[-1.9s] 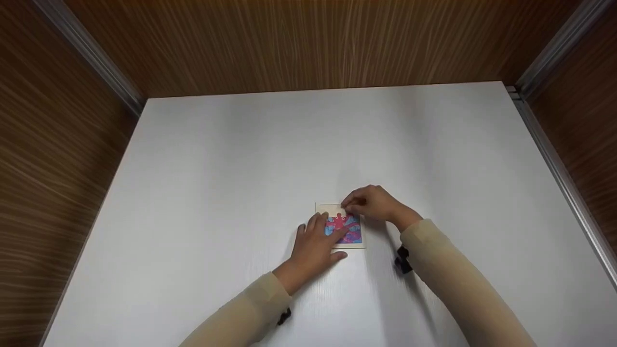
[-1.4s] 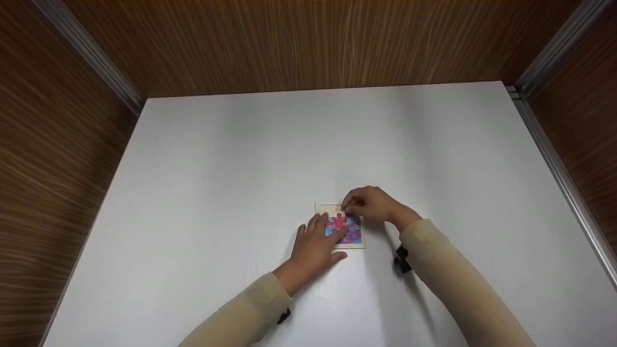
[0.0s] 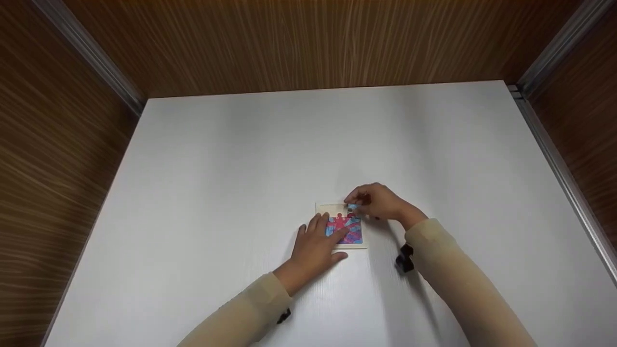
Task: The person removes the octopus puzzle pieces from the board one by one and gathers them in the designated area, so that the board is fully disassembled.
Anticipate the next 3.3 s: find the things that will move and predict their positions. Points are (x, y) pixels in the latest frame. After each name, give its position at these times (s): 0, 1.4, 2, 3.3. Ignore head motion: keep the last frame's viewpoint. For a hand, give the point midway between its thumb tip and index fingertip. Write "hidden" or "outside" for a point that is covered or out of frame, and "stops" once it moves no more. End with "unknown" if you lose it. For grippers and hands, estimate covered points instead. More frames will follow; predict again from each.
light blue corner puzzle piece: (353, 209) (369, 205) (393, 204) (425, 213)
right hand: (355, 204) (373, 198) (398, 197) (428, 206)

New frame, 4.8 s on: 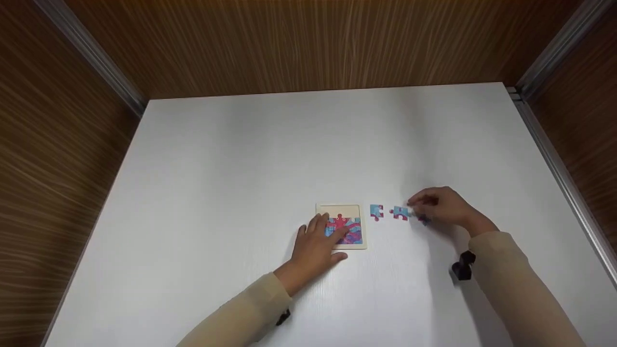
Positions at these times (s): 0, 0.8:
left hand: (352, 238) (341, 242)
right hand: (417, 204) (385, 206)

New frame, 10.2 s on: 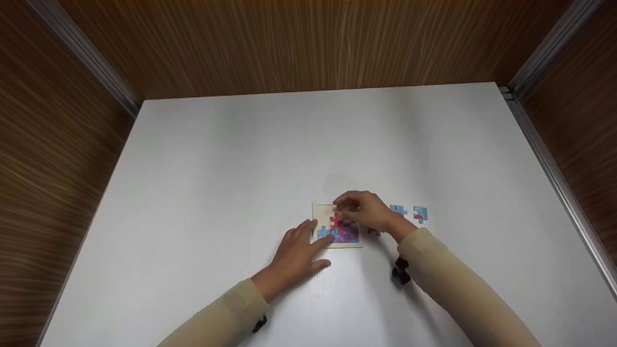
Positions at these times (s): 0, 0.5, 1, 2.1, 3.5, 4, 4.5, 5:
red-pink octopus puzzle piece: (336, 222) (336, 222) (338, 222) (338, 221) (341, 218) (355, 215) (374, 219) (387, 226)
right hand: (342, 207) (340, 209) (340, 211) (341, 212) (344, 211) (360, 208) (378, 213) (391, 220)

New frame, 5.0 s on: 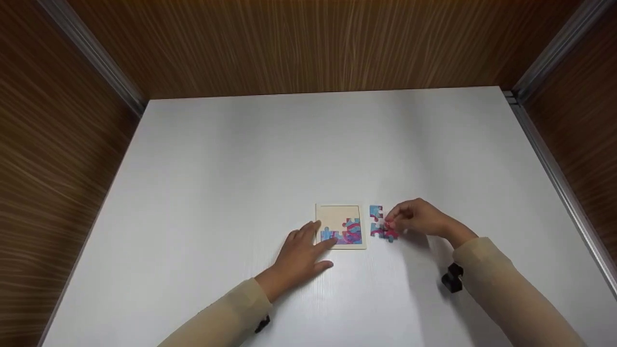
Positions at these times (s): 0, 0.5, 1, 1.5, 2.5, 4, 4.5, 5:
left hand: (340, 248) (339, 248) (339, 248) (339, 249) (341, 249) (354, 254) stops
right hand: (394, 223) (401, 227) (403, 226) (403, 226) (381, 213) (353, 213) stops

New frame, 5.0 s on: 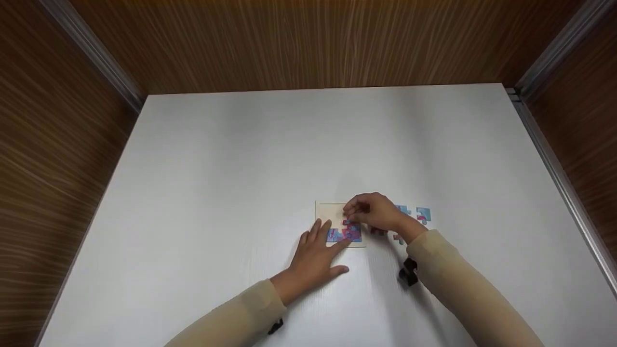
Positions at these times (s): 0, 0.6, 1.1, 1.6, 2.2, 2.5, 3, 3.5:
pink and blue patterned puzzle piece: (353, 221) (351, 221) (351, 220) (354, 217) (373, 218) (385, 219) (402, 226) (418, 231)
right hand: (352, 213) (353, 215) (353, 215) (357, 211) (375, 212) (387, 215) (404, 220) (419, 226)

